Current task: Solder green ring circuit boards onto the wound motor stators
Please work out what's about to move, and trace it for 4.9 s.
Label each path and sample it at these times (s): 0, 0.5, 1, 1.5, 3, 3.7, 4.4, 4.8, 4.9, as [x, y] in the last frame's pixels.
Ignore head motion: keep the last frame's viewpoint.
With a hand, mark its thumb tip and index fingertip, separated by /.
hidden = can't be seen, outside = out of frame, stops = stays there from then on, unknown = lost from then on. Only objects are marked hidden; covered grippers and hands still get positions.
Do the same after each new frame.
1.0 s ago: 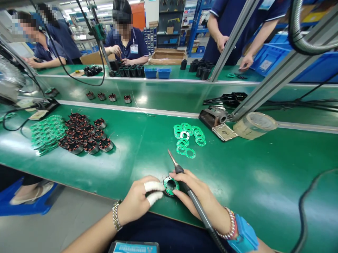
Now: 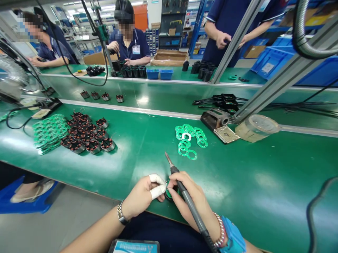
soldering iron: [188, 200] [192, 200] [211, 212] [212, 213] [190, 202] [184, 200] [210, 215] stops
right hand: [173, 186]/[169, 181] [177, 185]/[173, 181] [197, 203]/[187, 201] [199, 205]/[188, 201] [176, 191]/[172, 182] [174, 187]/[167, 185] [197, 204]/[186, 201] stops

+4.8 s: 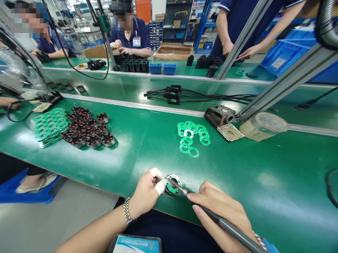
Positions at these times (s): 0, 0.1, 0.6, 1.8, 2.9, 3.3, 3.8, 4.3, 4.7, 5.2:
soldering iron: [211, 214] [210, 215] [204, 201] [187, 194] [186, 191] [193, 195] [193, 197] [198, 197] [196, 195] [190, 193]
left hand: [167, 180]/[162, 184] [167, 180]/[162, 184] [167, 180]/[162, 184] [158, 185]/[161, 180] [161, 192]/[166, 180] [163, 186]/[169, 182] [164, 192]/[171, 188] [164, 187]/[170, 180] [167, 179]/[168, 181] [169, 186]/[169, 170]
right hand: [197, 202]/[186, 200] [198, 203]/[186, 200] [184, 194]/[184, 181] [174, 189]/[171, 176] [175, 189]/[172, 174] [179, 194]/[175, 178] [178, 193]/[175, 177] [182, 194]/[180, 178] [182, 193]/[179, 177] [178, 186]/[179, 172]

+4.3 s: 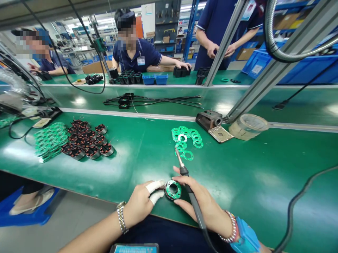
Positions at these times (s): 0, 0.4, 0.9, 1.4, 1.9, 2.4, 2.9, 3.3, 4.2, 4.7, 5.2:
soldering iron: [193, 197] [191, 196] [186, 194] [202, 165] [190, 190] [191, 194] [191, 194] [198, 198] [221, 200] [216, 201] [218, 200]
wound motor stator: [173, 190] [173, 189] [169, 185] [155, 134] stops
wound motor stator: [107, 150] [107, 150] [107, 150] [107, 150] [111, 153] [156, 177] [156, 177] [158, 186] [164, 188] stops
green ring circuit board: [188, 155] [188, 155] [188, 155] [193, 158] [180, 185] stops
left hand: [161, 191]/[167, 184] [164, 183]/[165, 186] [167, 190]/[165, 175] [145, 159]/[143, 141] [117, 155]/[117, 153] [137, 180]/[139, 167] [157, 187]/[155, 158] [163, 195]/[160, 175] [166, 197]/[169, 178] stops
right hand: [179, 196]/[175, 180] [178, 195]/[175, 180] [175, 189]/[174, 175] [196, 162]/[194, 154] [184, 188]/[176, 179] [185, 188]/[177, 179] [184, 188]/[177, 179] [186, 190]/[182, 183] [205, 191]/[197, 186] [201, 191]/[195, 191] [202, 194]/[197, 193]

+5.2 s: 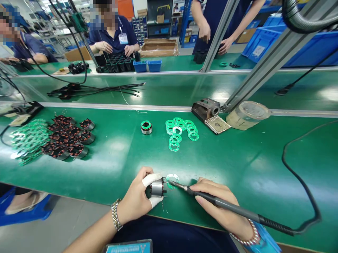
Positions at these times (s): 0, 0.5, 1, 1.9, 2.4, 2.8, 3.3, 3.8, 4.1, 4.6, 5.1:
soldering iron: [213, 200] [212, 199] [213, 201] [279, 130] [229, 189] [208, 194] [206, 187] [205, 191] [208, 189] [196, 188] [181, 191]
wound motor stator: [157, 188] [157, 188] [157, 187] [156, 188] [155, 187] [163, 186] [164, 186] [164, 186] [164, 187] [164, 187] [160, 188]
green ring circuit board: [173, 181] [173, 181] [173, 181] [173, 181] [173, 181] [185, 184] [185, 181] [186, 183] [185, 186] [183, 180] [166, 187]
left hand: [159, 194]/[163, 177] [159, 192]/[163, 176] [158, 192]/[163, 177] [156, 191]/[162, 176] [157, 193]/[160, 176] [165, 197]/[164, 173] [151, 194]/[155, 179] [160, 202]/[159, 168] [169, 200]/[165, 174] [168, 197]/[166, 174] [165, 197]/[165, 174]
right hand: [196, 192]/[190, 192] [195, 192]/[188, 192] [196, 193]/[188, 194] [268, 121]/[264, 117] [210, 173]/[203, 169] [188, 181]/[188, 173] [187, 179]/[187, 168] [188, 181]/[187, 172] [185, 189]/[190, 170] [178, 183]/[182, 166] [162, 197]/[163, 177]

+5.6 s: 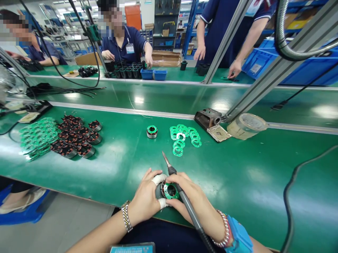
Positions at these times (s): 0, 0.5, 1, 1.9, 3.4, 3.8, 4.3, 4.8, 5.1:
soldering iron: [183, 195] [182, 195] [194, 197] [184, 196] [210, 204] [192, 197] [192, 199] [185, 205] [206, 208]
wound motor stator: [165, 191] [165, 191] [170, 191] [168, 191] [171, 190] stops
left hand: [168, 199]/[170, 178] [167, 198]/[169, 176] [156, 185]/[158, 184] [168, 181]/[166, 184] [168, 180]/[163, 182] [167, 179]/[164, 181] [169, 199]/[166, 200] [169, 188]/[164, 191] [167, 188]/[163, 191]
right hand: [167, 195]/[164, 181] [166, 194]/[164, 181] [177, 198]/[177, 179] [176, 182]/[171, 174] [201, 198]/[193, 192] [177, 194]/[173, 181] [177, 194]/[173, 182] [174, 193]/[165, 191] [190, 196]/[184, 198]

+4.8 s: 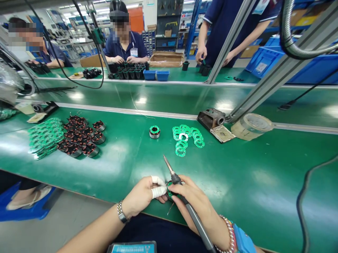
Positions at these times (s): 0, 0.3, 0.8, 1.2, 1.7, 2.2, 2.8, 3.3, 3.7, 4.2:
soldering iron: [187, 204] [209, 208] [214, 212] [213, 213] [192, 202] [192, 202] [187, 201] [206, 206] [213, 219] [214, 220]
left hand: [171, 188]/[166, 191] [170, 188]/[165, 191] [169, 187]/[165, 191] [167, 187]/[164, 190] [169, 186]/[165, 189] [169, 203]/[172, 204] [172, 194]/[167, 194] [169, 186]/[164, 191] stops
right hand: [177, 193]/[168, 190] [193, 195]/[187, 198] [200, 203]/[190, 202] [200, 206]/[189, 203] [182, 197]/[172, 193] [177, 197]/[173, 184] [175, 189]/[169, 189] [190, 193]/[185, 191] [200, 208]/[189, 205] [201, 208]/[189, 205]

